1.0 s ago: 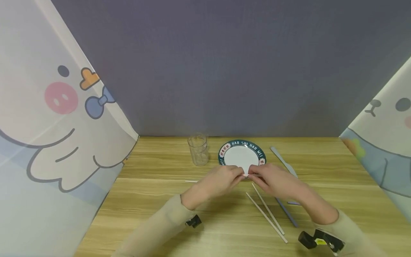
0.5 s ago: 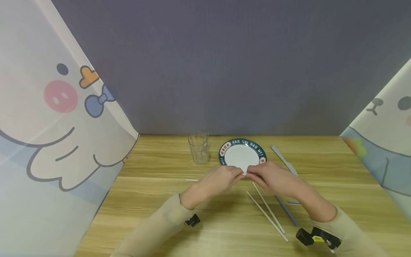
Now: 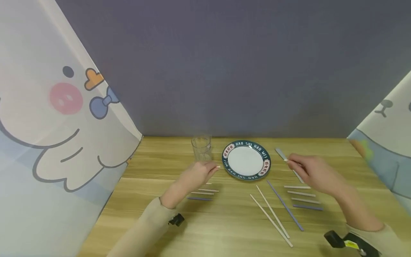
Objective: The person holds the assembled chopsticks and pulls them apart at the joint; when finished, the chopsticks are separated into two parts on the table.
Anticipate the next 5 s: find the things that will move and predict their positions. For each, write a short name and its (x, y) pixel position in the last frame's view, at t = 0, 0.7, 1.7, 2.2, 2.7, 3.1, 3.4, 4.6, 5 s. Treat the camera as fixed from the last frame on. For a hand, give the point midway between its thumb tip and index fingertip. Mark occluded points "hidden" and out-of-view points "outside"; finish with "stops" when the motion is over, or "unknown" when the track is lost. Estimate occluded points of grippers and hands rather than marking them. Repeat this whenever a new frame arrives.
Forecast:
white chopstick tip half: (211, 168) (207, 183) (207, 201) (206, 202) (206, 204) (198, 203) stops
white chopstick handle half: (292, 162) (305, 180) (307, 210) stops
white chopstick handle half: (281, 233) (281, 233) (281, 233) (281, 233) (281, 233) (281, 233) (281, 233) (281, 233) (280, 225)
left hand: (218, 172) (211, 188) (207, 207) (205, 207) (206, 209) (221, 199) (235, 199) (259, 215) (257, 211)
right hand: (288, 171) (304, 185) (311, 216) (309, 218) (307, 218) (295, 206) (284, 206) (266, 222) (266, 217)

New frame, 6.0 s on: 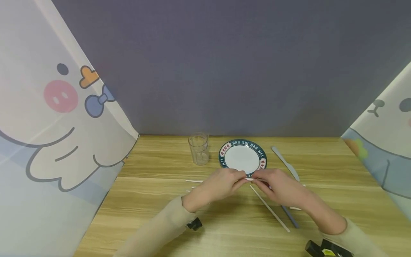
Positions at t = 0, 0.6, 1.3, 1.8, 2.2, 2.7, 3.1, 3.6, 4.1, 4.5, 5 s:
white chopstick tip half: (241, 178) (240, 179) (240, 178) (224, 169) (203, 177) (198, 186) (199, 198) (202, 206) (202, 209) (202, 209) (197, 208)
white chopstick handle half: (258, 180) (255, 180) (255, 179) (272, 166) (302, 176) (311, 193) (306, 203) (306, 210) (304, 214) stops
left hand: (246, 186) (244, 187) (243, 186) (225, 176) (207, 183) (199, 192) (199, 203) (199, 212) (200, 215) (200, 215) (211, 205)
right hand: (253, 186) (252, 188) (253, 187) (275, 173) (300, 180) (307, 198) (308, 209) (307, 217) (306, 220) (305, 221) (297, 214)

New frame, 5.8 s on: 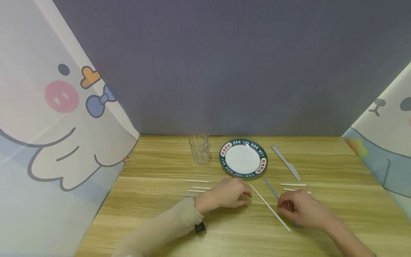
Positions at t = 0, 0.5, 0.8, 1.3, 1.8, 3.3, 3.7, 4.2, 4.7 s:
white chopstick tip half: (260, 196) (261, 197) (262, 198) (259, 201) (255, 172) (249, 177) (248, 179) (249, 180) (213, 171)
white chopstick handle half: (280, 219) (280, 220) (281, 221) (279, 210) (274, 172) (266, 177) (266, 180) (267, 181) (304, 161)
left hand: (250, 204) (265, 205) (267, 207) (262, 206) (261, 177) (255, 184) (253, 187) (253, 187) (224, 175)
right hand: (282, 215) (276, 218) (277, 222) (278, 215) (272, 179) (265, 186) (267, 188) (268, 189) (304, 173)

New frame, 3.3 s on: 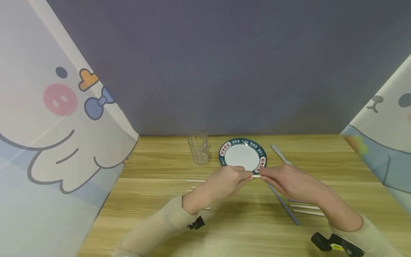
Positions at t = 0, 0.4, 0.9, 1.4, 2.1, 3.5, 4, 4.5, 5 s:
white chopstick tip half: (248, 176) (247, 178) (247, 179) (212, 170) (204, 193) (202, 212) stops
white chopstick handle half: (265, 176) (265, 178) (265, 179) (303, 159) (312, 187) (306, 215) hidden hidden hidden
left hand: (254, 183) (252, 186) (252, 186) (223, 174) (208, 197) (202, 218) (214, 207) (249, 194) (277, 200)
right hand: (264, 185) (265, 187) (266, 188) (302, 171) (316, 192) (309, 223) (298, 214) (292, 220) (293, 220)

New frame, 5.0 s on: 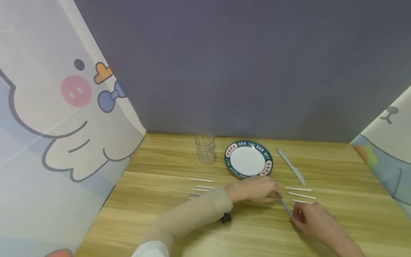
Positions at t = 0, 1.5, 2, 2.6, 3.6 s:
purple chopstick tip half: (279, 196) (249, 187) (242, 189) (211, 180) hidden
purple chopstick handle half: (293, 217) (275, 192) (268, 192) (287, 193) hidden
left hand: (281, 205) (253, 192) (246, 195) (218, 186) unknown
right hand: (296, 225) (273, 198) (267, 198) (291, 201) unknown

